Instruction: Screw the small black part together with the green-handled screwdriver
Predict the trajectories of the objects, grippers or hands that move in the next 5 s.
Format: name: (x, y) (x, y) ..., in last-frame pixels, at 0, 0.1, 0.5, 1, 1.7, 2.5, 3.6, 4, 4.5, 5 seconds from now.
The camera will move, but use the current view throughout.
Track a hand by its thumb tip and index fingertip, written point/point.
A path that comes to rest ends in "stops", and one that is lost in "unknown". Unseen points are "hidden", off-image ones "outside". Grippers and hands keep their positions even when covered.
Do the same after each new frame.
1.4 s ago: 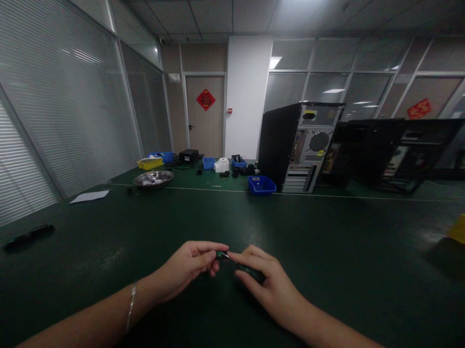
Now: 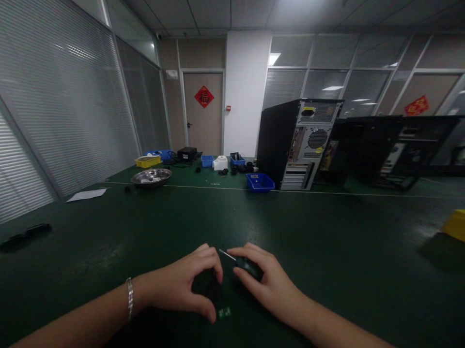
green-handled screwdriver: (242, 263) (241, 274) (236, 321) (233, 308) (234, 290) (242, 270) stops
small black plastic housing: (212, 285) (211, 286) (214, 267) (216, 261) (216, 261) (222, 268) (228, 271) (219, 254) (163, 208) (165, 208)
tiny green circuit board: (225, 312) (225, 312) hidden hidden (226, 299) (231, 269) (230, 273) hidden hidden hidden
left hand: (217, 329)/(224, 288) (208, 346)/(225, 287) (218, 292)/(226, 261) (218, 282)/(226, 254) (217, 279)/(225, 253) (228, 292)/(229, 262) (232, 289)/(230, 265) (222, 253)/(227, 247) (162, 208)/(167, 205) (164, 209)/(170, 204)
right hand: (235, 271)/(226, 259) (233, 284)/(227, 276) (236, 331)/(221, 323) (234, 315)/(224, 314) (240, 296)/(219, 292) (232, 276)/(231, 269) (228, 285)/(225, 273) (230, 281)/(223, 257) (231, 280)/(226, 272) (230, 282)/(226, 274)

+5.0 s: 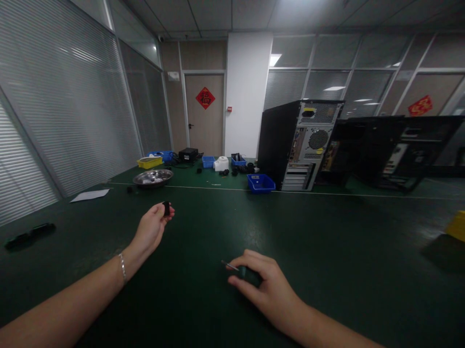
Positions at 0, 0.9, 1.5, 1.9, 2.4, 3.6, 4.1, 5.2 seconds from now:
green-handled screwdriver: (242, 272) (242, 264) (242, 266) (241, 266) (242, 266) (242, 263) (243, 261) (244, 259)
small black plastic housing: (166, 208) (215, 251) (214, 252) (216, 253) (216, 253) (212, 234) (219, 247) (214, 252)
left hand: (166, 209)/(171, 204) (221, 261)/(227, 243) (220, 259)/(226, 248) (221, 260)/(227, 250) (221, 259)/(226, 248) (214, 242)/(218, 234) (217, 245)/(226, 239) (215, 241)/(222, 250)
right hand: (231, 281)/(227, 273) (234, 266)/(224, 249) (234, 270)/(222, 251) (233, 269)/(223, 250) (234, 269)/(222, 249) (235, 266)/(224, 249) (236, 265)/(225, 247) (237, 262)/(227, 246)

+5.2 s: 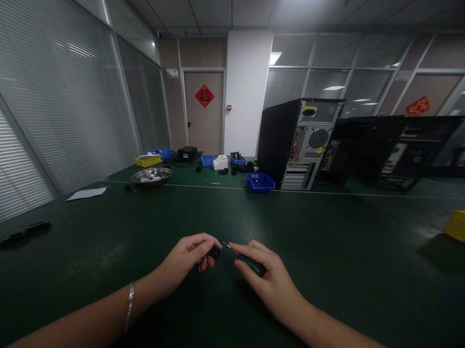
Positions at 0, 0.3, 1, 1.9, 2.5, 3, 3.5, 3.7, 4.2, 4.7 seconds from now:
green-handled screwdriver: (243, 259) (244, 260) (243, 265) (239, 290) (237, 296) (236, 294) (240, 276) (242, 272) (240, 274) (246, 265)
small black plastic housing: (214, 251) (207, 272) (214, 260) (212, 254) (213, 254) (217, 255) (220, 261) (224, 274) (224, 273) (215, 249)
tiny green circuit board: hidden hidden (232, 303) (232, 303) (232, 305) (232, 307) (229, 281) (229, 279) hidden hidden
left hand: (215, 241)/(221, 249) (223, 278)/(223, 291) (219, 274)/(223, 262) (218, 257)/(218, 247) (219, 258)/(221, 248) (220, 261)/(226, 247) (224, 271)/(230, 248) (229, 285)/(236, 269) (229, 281)/(235, 265) (217, 250)/(225, 240)
right hand: (237, 262)/(227, 245) (237, 263)/(227, 246) (236, 279)/(232, 274) (249, 305)/(225, 305) (244, 310)/(218, 306) (241, 328)/(226, 294) (232, 294)/(229, 279) (232, 287)/(230, 275) (234, 284)/(229, 274) (238, 270)/(231, 259)

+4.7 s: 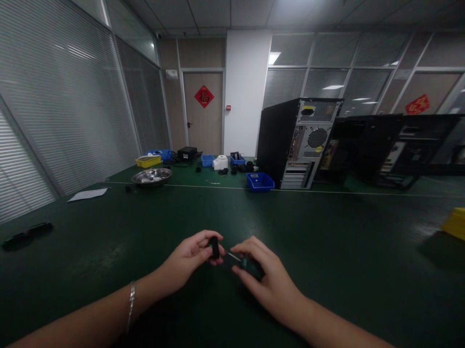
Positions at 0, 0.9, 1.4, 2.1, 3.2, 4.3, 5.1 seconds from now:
small black plastic housing: (214, 247) (155, 206) (208, 243) (214, 252) (215, 250) (217, 252) (215, 249)
left hand: (216, 249)/(224, 239) (155, 202)/(159, 199) (211, 235)/(221, 240) (219, 260)/(229, 244) (218, 254)/(224, 246) (222, 258)/(227, 250) (218, 246)/(214, 236)
right hand: (237, 268)/(230, 258) (236, 270)/(229, 265) (236, 265)/(230, 244) (235, 266)/(223, 251) (237, 266)/(224, 250) (236, 266)/(223, 251) (234, 268)/(221, 254)

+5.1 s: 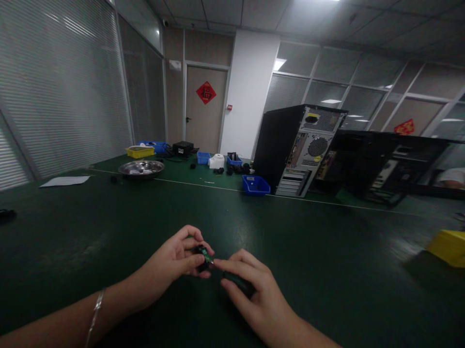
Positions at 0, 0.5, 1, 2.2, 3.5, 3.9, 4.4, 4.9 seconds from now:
green-handled screwdriver: (232, 277) (227, 281) (233, 273) (237, 262) (227, 296) (226, 292) (231, 279) (229, 282)
small black plastic housing: (204, 258) (203, 250) (206, 255) (208, 284) (204, 251) (207, 263) (210, 283) (210, 284)
tiny green circuit board: (206, 256) (203, 252) (204, 256) (209, 276) (221, 308) (222, 302) (218, 282) (217, 286)
left hand: (208, 256)/(204, 242) (207, 260)/(208, 241) (209, 263)/(218, 250) (210, 275)/(214, 277) (205, 266)/(207, 242) (208, 280)/(212, 253) (213, 312)/(220, 275) (214, 313)/(217, 275)
right hand: (224, 282)/(211, 264) (223, 286)/(208, 266) (227, 276)/(214, 255) (232, 266)/(222, 250) (222, 329)/(224, 302) (225, 316)/(224, 295) (219, 295)/(221, 282) (218, 298)/(219, 286)

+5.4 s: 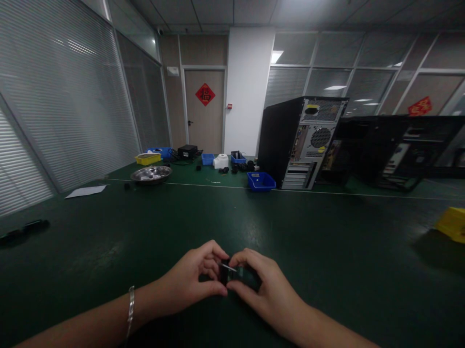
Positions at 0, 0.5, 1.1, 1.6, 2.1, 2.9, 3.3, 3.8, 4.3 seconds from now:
green-handled screwdriver: (240, 273) (243, 271) (241, 273) (240, 274) (241, 270) (241, 277) (241, 277) (242, 267) (242, 261)
small black plastic housing: (224, 273) (225, 271) (225, 273) (224, 275) (220, 262) (165, 210) (164, 210) (198, 229) (216, 243)
tiny green circuit board: (230, 276) hidden hidden hidden hidden hidden hidden hidden (215, 244)
left hand: (228, 298)/(229, 264) (228, 295)/(228, 260) (229, 294)/(230, 264) (228, 297)/(229, 268) (226, 266)/(229, 256) (163, 207)/(170, 201) (163, 207)/(168, 203) (200, 223)/(204, 218) (214, 244)/(221, 238)
right hand: (231, 287)/(230, 276) (235, 281)/(232, 274) (232, 284)/(228, 275) (230, 286)/(228, 278) (229, 283)/(223, 261) (231, 289)/(223, 276) (231, 287)/(224, 278) (231, 278)/(226, 266) (237, 266)/(224, 249)

